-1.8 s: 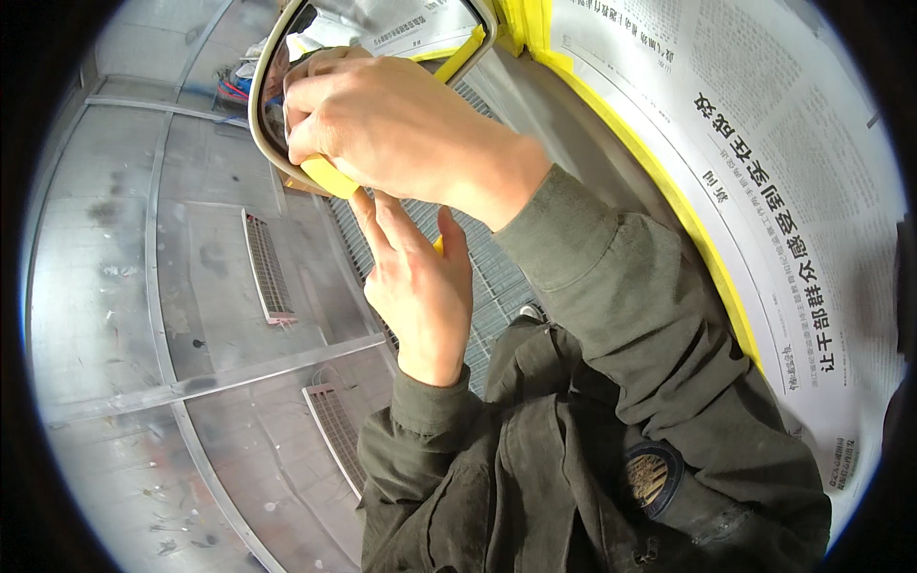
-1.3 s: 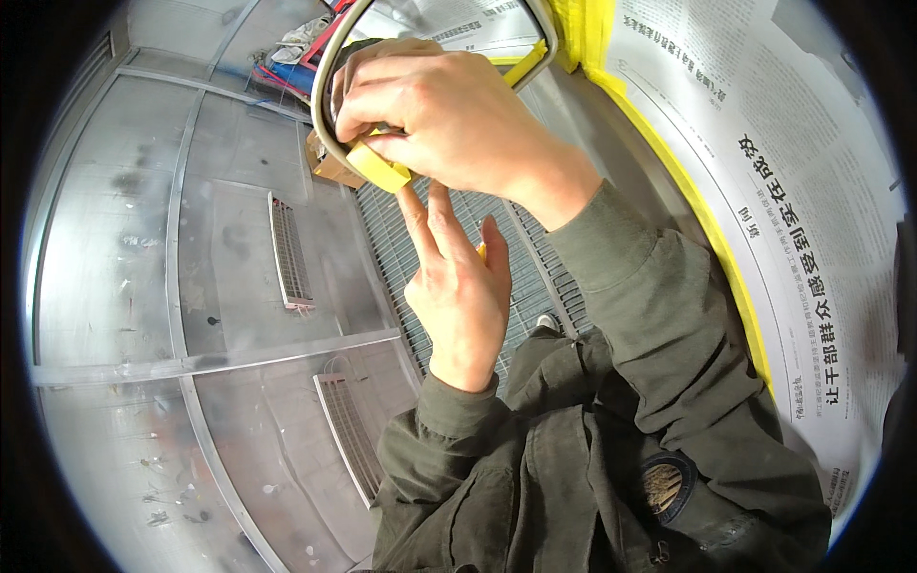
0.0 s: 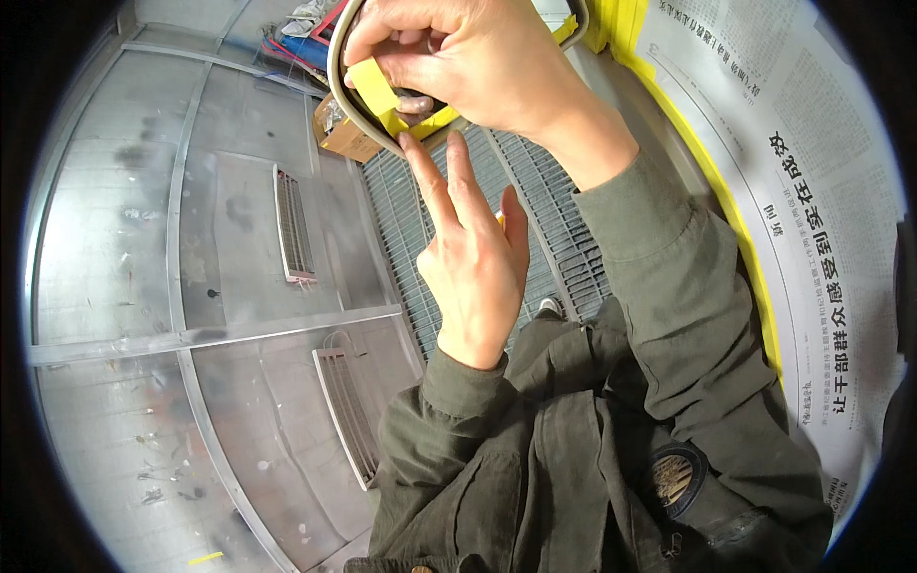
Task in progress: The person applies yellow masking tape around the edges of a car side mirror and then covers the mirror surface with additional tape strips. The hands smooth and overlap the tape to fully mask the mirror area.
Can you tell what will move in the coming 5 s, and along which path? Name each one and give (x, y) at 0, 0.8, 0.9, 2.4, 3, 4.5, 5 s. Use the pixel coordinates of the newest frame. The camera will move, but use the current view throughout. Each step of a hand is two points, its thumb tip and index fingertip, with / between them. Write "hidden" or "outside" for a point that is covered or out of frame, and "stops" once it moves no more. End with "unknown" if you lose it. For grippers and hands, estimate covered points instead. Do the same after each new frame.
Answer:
yellow masking tape roll: (500, 221) (493, 198) (494, 197) (468, 187) (465, 185) (444, 173) (443, 156)
short yellow tape strip: (377, 93) (369, 97) (371, 96) (365, 86) (351, 58) (352, 39) (363, 20)
left hand: (506, 188)/(445, 132) (496, 161)/(415, 101) (496, 161)/(414, 100) (473, 146)/(392, 89) (470, 139)/(393, 73) (453, 131)/(386, 61) (456, 123)/(402, 58)
right hand: (384, 76)/(361, 66) (361, 78)/(347, 71) (362, 77)/(348, 68) (377, 65)/(362, 45) (367, 45)/(365, 30) (370, 25)/(385, 12) (378, 21)/(388, 15)

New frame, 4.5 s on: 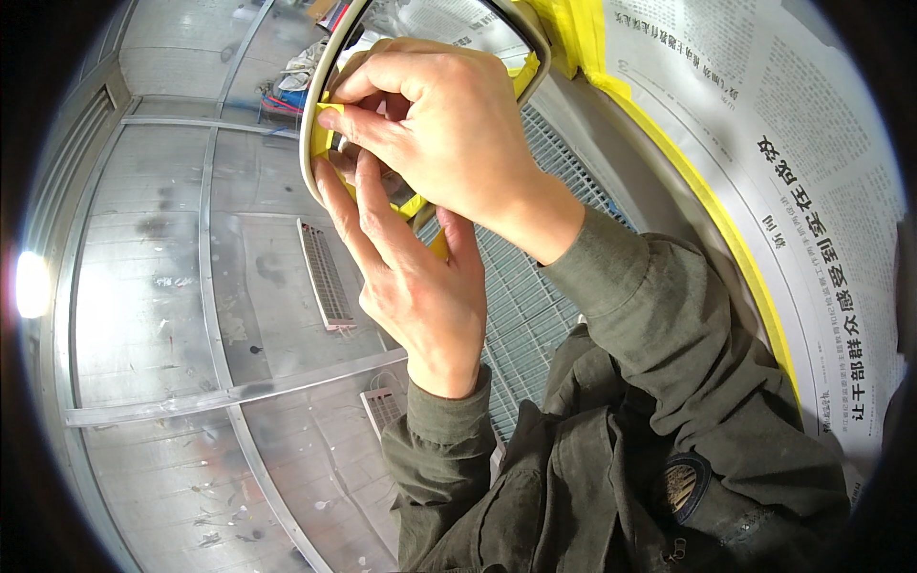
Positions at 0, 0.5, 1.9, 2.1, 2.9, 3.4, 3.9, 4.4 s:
yellow masking tape roll: (438, 246) (434, 231) (497, 267) (537, 283) (533, 355) (508, 351) (447, 329) (483, 309)
short yellow tape strip: (322, 139) (327, 119) (327, 166) stops
left hand: (442, 200)/(360, 152) (442, 193)/(374, 147) (467, 238)/(384, 197) (511, 254)/(412, 212) (518, 336)/(489, 308) (490, 336)/(466, 309) (397, 307)/(370, 281) (438, 336)/(428, 252)
right hand: (338, 117)/(349, 100) (343, 113)/(353, 102) (419, 85)/(435, 111) (450, 101)/(464, 127) (386, 210)/(399, 199) (341, 116)/(363, 122) (451, 303)/(468, 323) (499, 375)/(484, 359)

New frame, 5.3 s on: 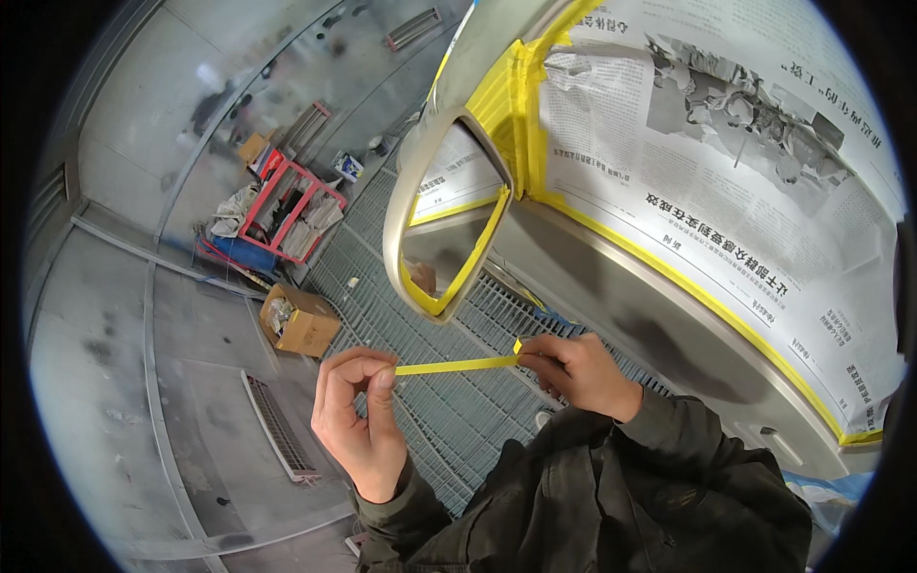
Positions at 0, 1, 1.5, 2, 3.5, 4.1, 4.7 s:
yellow masking tape roll: (524, 357) (469, 448) (480, 431) (476, 361) (508, 347) (478, 323) (479, 312)
long yellow tape strip: (453, 367) (498, 314) (482, 283) (454, 224) (428, 207) (426, 204) (420, 159)
left hand: (386, 364)/(381, 370) (456, 382)/(423, 353) (426, 365)/(393, 333) (457, 307)/(382, 261) (461, 288)/(389, 251) (448, 290)/(377, 218) (454, 271)/(385, 205)
right hand: (526, 365)/(522, 359) (449, 441)/(423, 429) (454, 326)/(434, 292) (424, 219)/(423, 209) (411, 193)/(409, 188) (405, 190)/(416, 173) (426, 163)/(425, 149)

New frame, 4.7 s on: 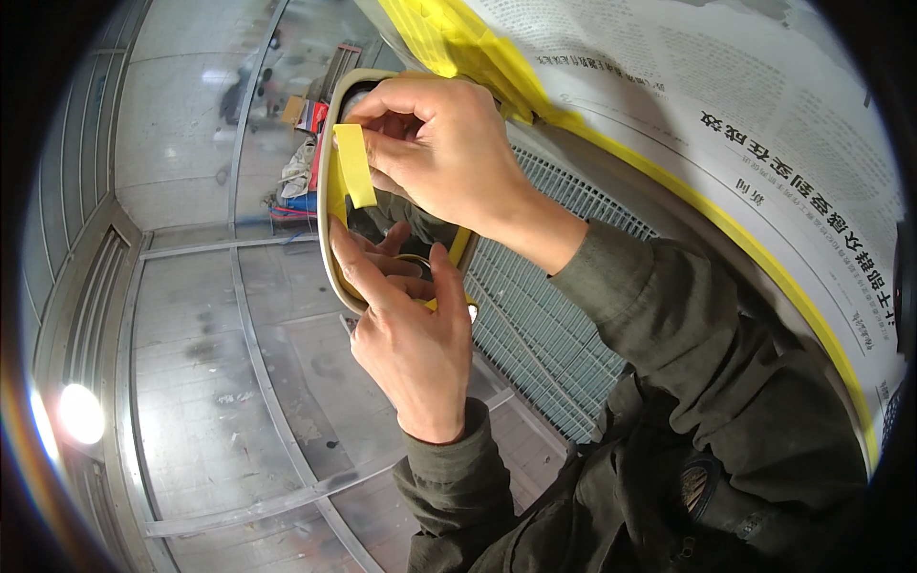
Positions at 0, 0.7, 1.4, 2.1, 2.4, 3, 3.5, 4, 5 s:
yellow masking tape roll: (470, 308) (471, 294) hidden hidden hidden hidden hidden hidden (480, 358)
long yellow tape strip: (348, 146) (350, 136) (345, 109) (349, 96) (351, 108) (348, 106) (346, 113) (348, 113) (350, 127)
left hand: (438, 258)/(326, 220) (439, 236)/(325, 196) (433, 204)/(330, 158) (439, 174)/(336, 120) (437, 184)/(344, 124) (428, 160)/(348, 110) (392, 167)/(358, 101) (393, 172)/(371, 98) (502, 316)/(466, 259)
right hand: (362, 143)/(353, 127) (356, 140)/(355, 122) (363, 97)/(375, 88) (369, 109)/(380, 80) (385, 129)/(381, 104) (403, 87)/(413, 89) (409, 94)/(413, 118) (410, 102)/(409, 131) (408, 135)/(393, 112)

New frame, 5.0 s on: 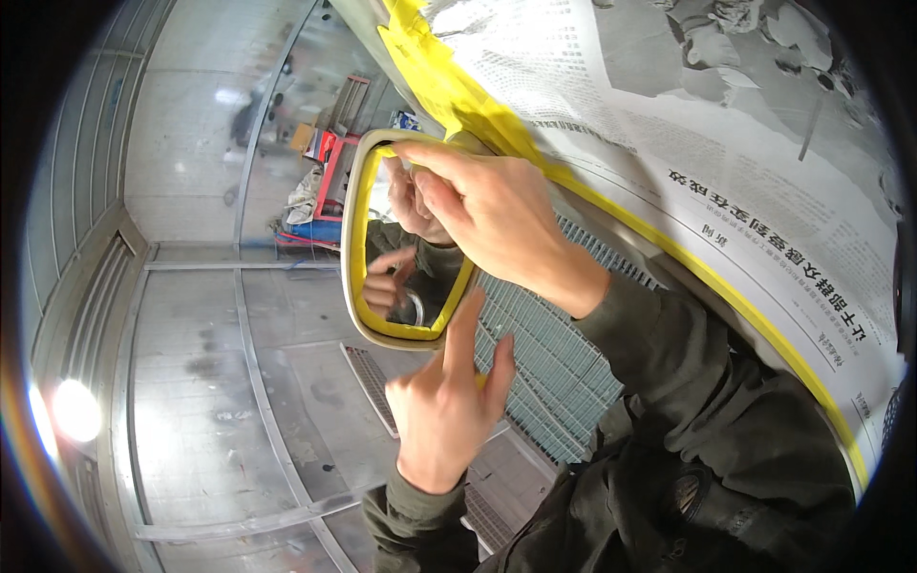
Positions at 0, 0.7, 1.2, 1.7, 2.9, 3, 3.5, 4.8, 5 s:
yellow masking tape roll: (480, 381) (539, 451) (539, 449) (484, 434) (554, 374) (561, 370) (564, 353) hidden hidden
medium yellow tape strip: hidden hidden hidden hidden (512, 386) (511, 372) (480, 344) (438, 167) (444, 164)
left hand: (499, 346)/(470, 296) (541, 419)/(528, 396) (536, 416)/(523, 396) (429, 399)/(441, 389) (472, 382)/(468, 384) (464, 367)/(454, 367) (395, 350)/(393, 325) (451, 241)/(400, 162) (464, 273)/(430, 204)
right hand: (424, 189)/(411, 167) (403, 291)/(377, 267) (420, 342)/(395, 318) (507, 436)/(500, 444) (553, 391)/(553, 382) (559, 377)/(561, 374) (569, 330)/(552, 333) (455, 167)/(450, 180) (459, 163)/(457, 181)

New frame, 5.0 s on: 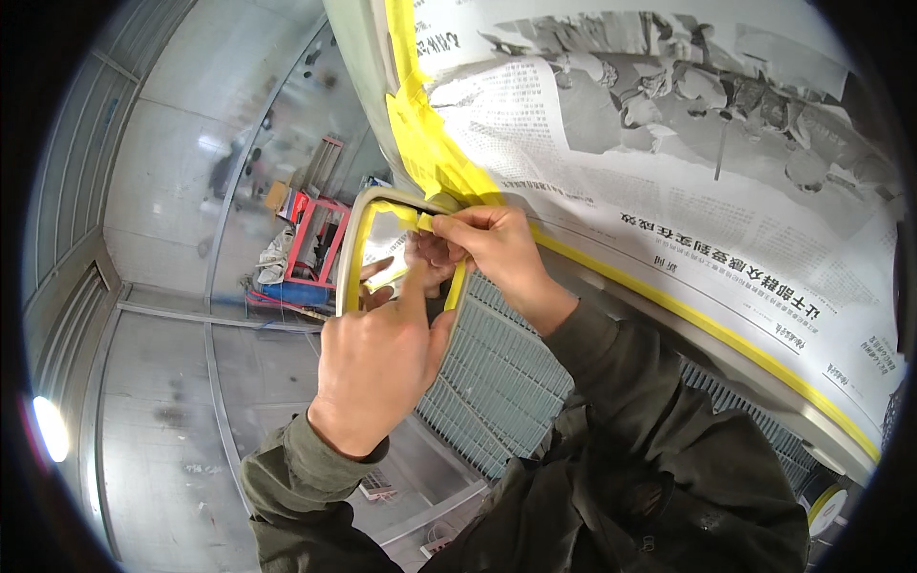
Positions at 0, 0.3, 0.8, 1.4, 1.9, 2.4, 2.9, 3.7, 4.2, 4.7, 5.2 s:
medium yellow tape strip: (424, 221) (415, 216) (427, 216) (425, 217) (441, 223) (448, 228) (467, 230) (464, 230) (465, 234) stops
left hand: (444, 318)/(414, 254) (452, 323)/(434, 296) (422, 266)/(413, 253) (398, 262)/(412, 211) (394, 262)/(411, 209) (417, 264)/(430, 215) (437, 268)/(443, 227) (431, 264)/(448, 224) (435, 264)/(450, 226) (441, 261)/(455, 228) (441, 260)/(456, 229)
right hand: (437, 220)/(435, 237) (431, 215)/(431, 234) (429, 214)/(427, 225) (432, 218)/(432, 233) (463, 221)/(466, 231) (463, 224)/(469, 231) (473, 236)/(480, 222) (492, 247)/(493, 239) (492, 253)/(492, 248) (485, 255)/(491, 244) (484, 256)/(489, 239)

